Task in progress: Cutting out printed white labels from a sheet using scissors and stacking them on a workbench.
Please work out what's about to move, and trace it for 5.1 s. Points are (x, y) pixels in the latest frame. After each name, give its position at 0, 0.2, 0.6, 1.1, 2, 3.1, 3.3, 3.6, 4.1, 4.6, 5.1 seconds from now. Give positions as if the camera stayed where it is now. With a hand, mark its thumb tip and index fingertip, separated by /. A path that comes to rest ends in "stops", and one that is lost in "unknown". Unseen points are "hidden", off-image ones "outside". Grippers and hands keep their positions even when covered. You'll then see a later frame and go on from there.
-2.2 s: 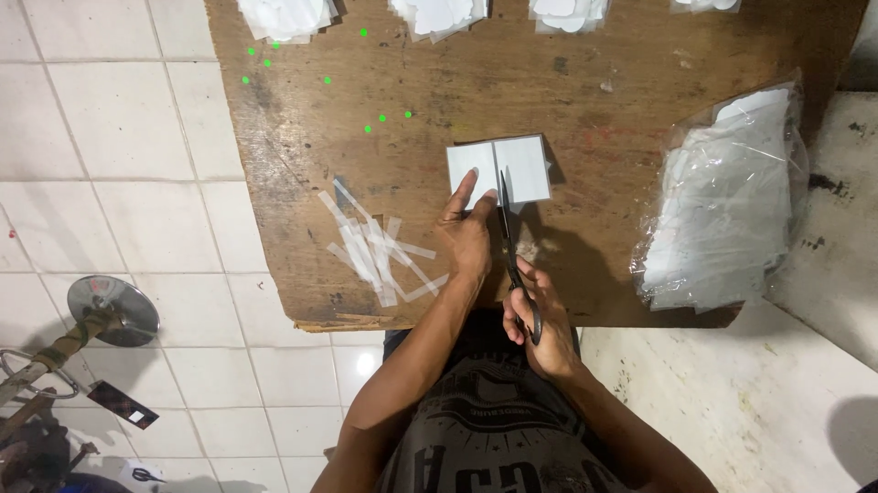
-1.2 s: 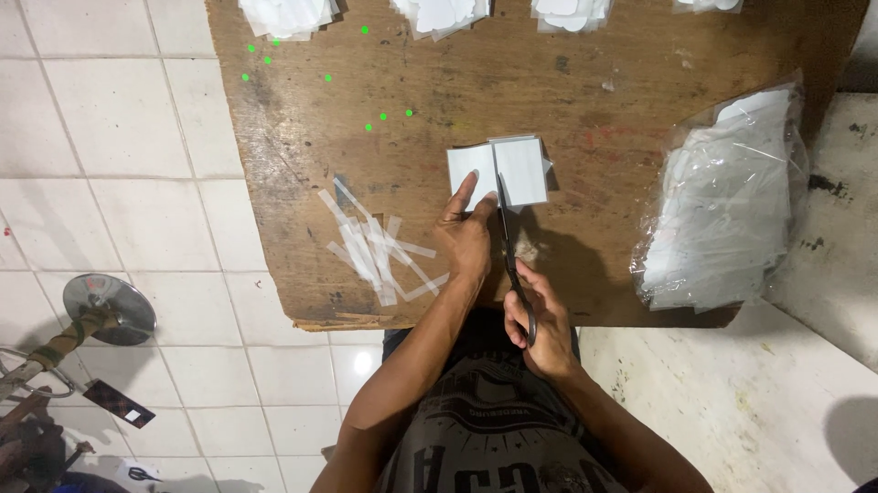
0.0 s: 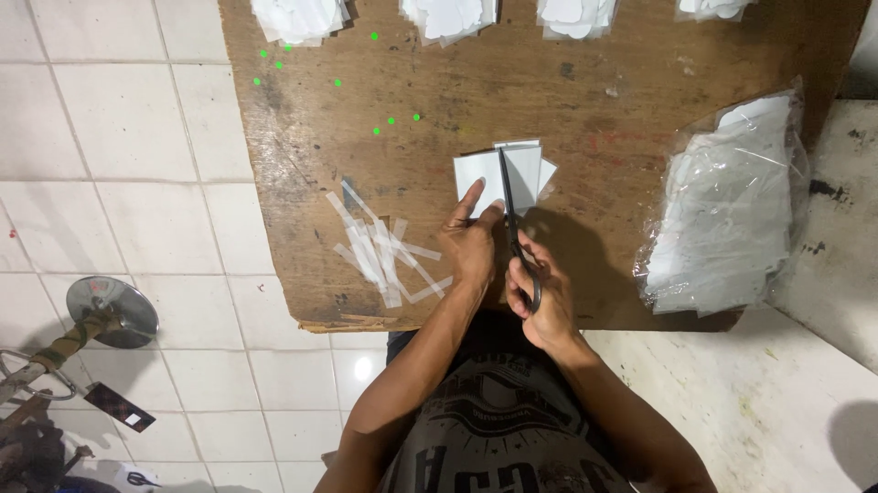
black scissors: (513, 226) (508, 222) (566, 242) (629, 215) stops
white rectangular label: (523, 177) (515, 176) (515, 176) (515, 176) (498, 204) outside outside stops
white rectangular label: (545, 175) (545, 175) (545, 175) (545, 175) (501, 206) (354, 183) (353, 169) (401, 115) outside stops
white rectangular label: (477, 181) (472, 188) (441, 217) (418, 256) (439, 200) (365, 191) (361, 177) (408, 129) (404, 111) outside outside
white rectangular label: hidden hidden hidden hidden hidden (309, 196) (305, 180) (338, 129) (343, 129) (393, 122) (646, 4)
left hand: (505, 203)/(480, 181) (494, 212)/(471, 187) (466, 239)/(419, 207) (449, 258)/(428, 240) (483, 203)/(456, 193) (343, 177)/(322, 167) (338, 159)/(319, 152) (386, 120)/(362, 112) (382, 118)/(359, 116) (402, 116)/(400, 113) (512, 104)/(495, 89)
right hand: (514, 258)/(516, 234) (512, 250)/(512, 225) (546, 279)/(571, 244) (538, 219)/(568, 190) (498, 218)/(524, 183) outside (355, 25)/outside (429, 119)/(425, 103) outside (588, 8)/outside (658, 33)/(667, 22)

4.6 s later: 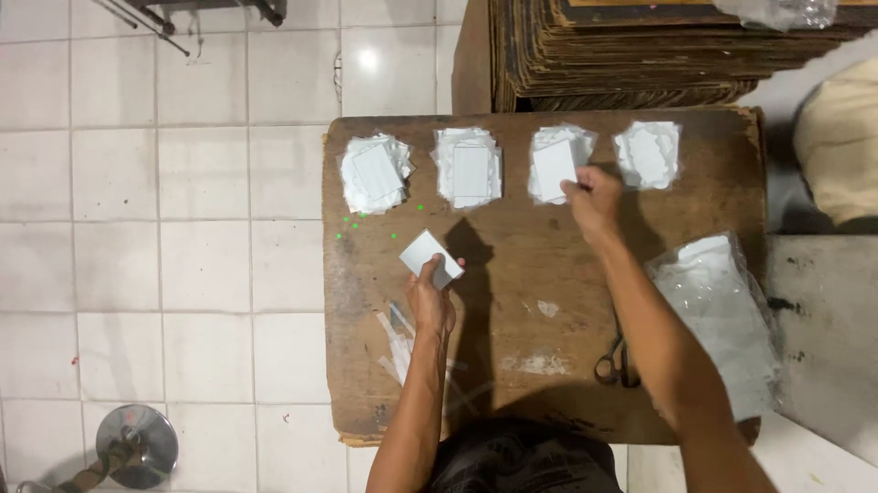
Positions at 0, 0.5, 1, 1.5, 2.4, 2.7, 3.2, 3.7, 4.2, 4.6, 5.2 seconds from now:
black scissors: (619, 342) (619, 342) (619, 342) (619, 342) (619, 342) (619, 342) (619, 342) (611, 353) (599, 361) (560, 292) (560, 381)
white rectangular label: (429, 257) (598, 182) (651, 167) stops
clear film label with ornate white print: hidden hidden hidden hidden (700, 397) (577, 362) (488, 297) (490, 285) (489, 287) (463, 299) (455, 295)
clear film label with ornate white print: hidden hidden hidden hidden (718, 472) (632, 415) (536, 304) (540, 288) (538, 286) (512, 299) (503, 292)
left hand: (437, 253)/(435, 251) (515, 243)/(503, 234) (475, 286)/(478, 277) (500, 345)/(506, 333) (632, 479)/(638, 456) (577, 400)/(570, 361) (504, 314)/(486, 296) (508, 306)/(490, 290) (511, 311)/(493, 293) (477, 326)/(460, 306) (518, 313)/(503, 300)
right hand: (563, 183)/(569, 172) (608, 198)/(612, 192) (668, 270)/(692, 261) (681, 390)/(727, 397) outside/(762, 483) (658, 416)/(671, 386) (609, 379)/(631, 349) (590, 382)/(603, 359) (586, 386)/(598, 361) (521, 316)/(562, 291) (568, 400)/(563, 377)

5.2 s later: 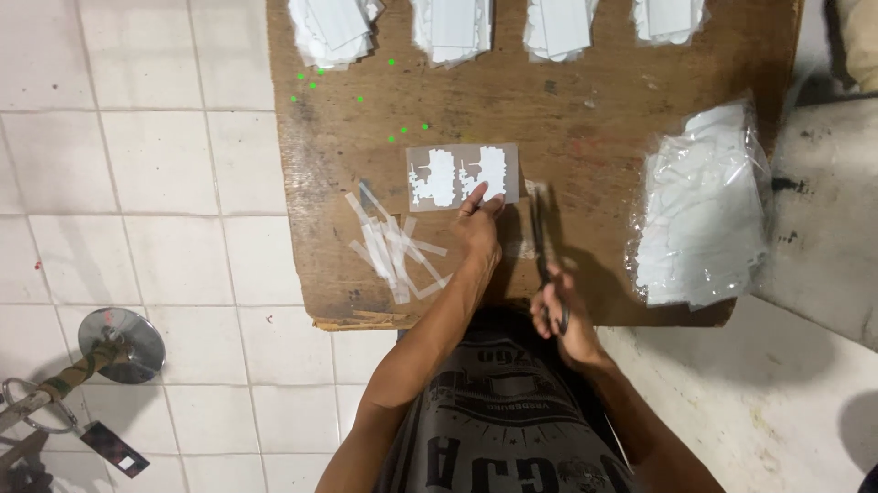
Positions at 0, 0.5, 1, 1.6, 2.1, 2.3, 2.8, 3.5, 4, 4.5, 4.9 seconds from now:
black scissors: (542, 260) (520, 245) (519, 238) (512, 243) (465, 188) (403, 214) (553, 157) (541, 274) (521, 244) (520, 244) (518, 234)
clear film label with ornate white print: (432, 178) (436, 176) (437, 175) (399, 232) (251, 302) (291, 290) (454, 189) (480, 169) stops
clear film label with ornate white print: (486, 174) (489, 174) (489, 175) (430, 212) (300, 260) (325, 251) (509, 178) (532, 168) stops
thin clear film strip: hidden hidden hidden (516, 181) (474, 228) hidden hidden hidden hidden hidden hidden
left hand: (501, 197)/(485, 184) (510, 196)/(490, 186) (509, 195)/(490, 185) (445, 242)/(417, 218) (319, 296)/(292, 286) (339, 289)/(315, 276) (505, 226)/(484, 197) (506, 190)/(484, 172) stops
right hand: (548, 279)/(545, 260) (520, 262)/(520, 253) (513, 258)/(520, 244) (512, 265)/(518, 241) (490, 219)/(482, 187) (433, 242)/(419, 206) (514, 207)/(550, 174) (552, 295)/(544, 283) (530, 268)/(524, 260) (523, 273)/(523, 258) (520, 259)/(521, 247)

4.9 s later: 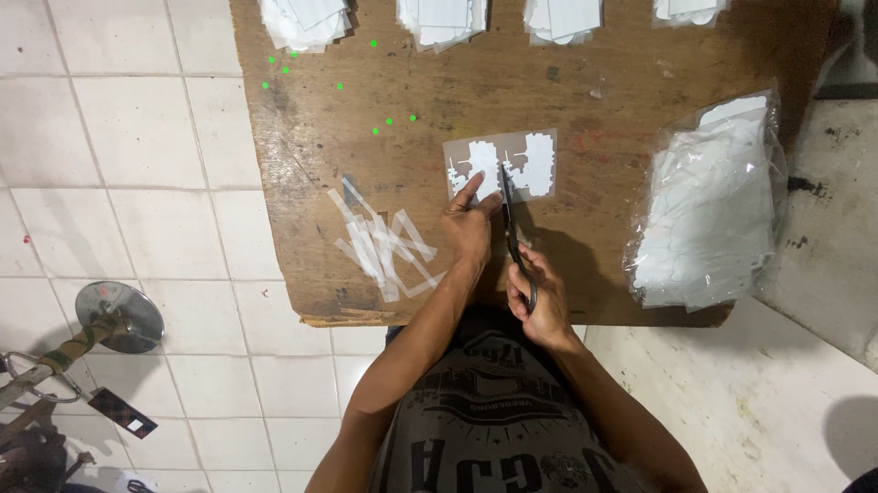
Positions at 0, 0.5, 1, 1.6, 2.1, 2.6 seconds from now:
black scissors: (512, 237) (512, 212) (621, 179) stops
clear film label with ornate white print: (472, 168) (474, 181) (363, 91) outside outside outside
clear film label with ornate white print: (530, 164) (535, 167) (529, 163) (528, 162) outside outside
left hand: (500, 194)/(479, 173) (497, 205)/(475, 181) (373, 128)/(335, 99) (317, 32)/(250, 8) (334, 193)/(285, 189) (331, 197)/(280, 178)
right hand: (513, 264)/(515, 249) (513, 229)/(514, 215) (587, 213)/(615, 196) (511, 191)/(517, 171) (436, 34)/outside (640, 277)/(642, 266)

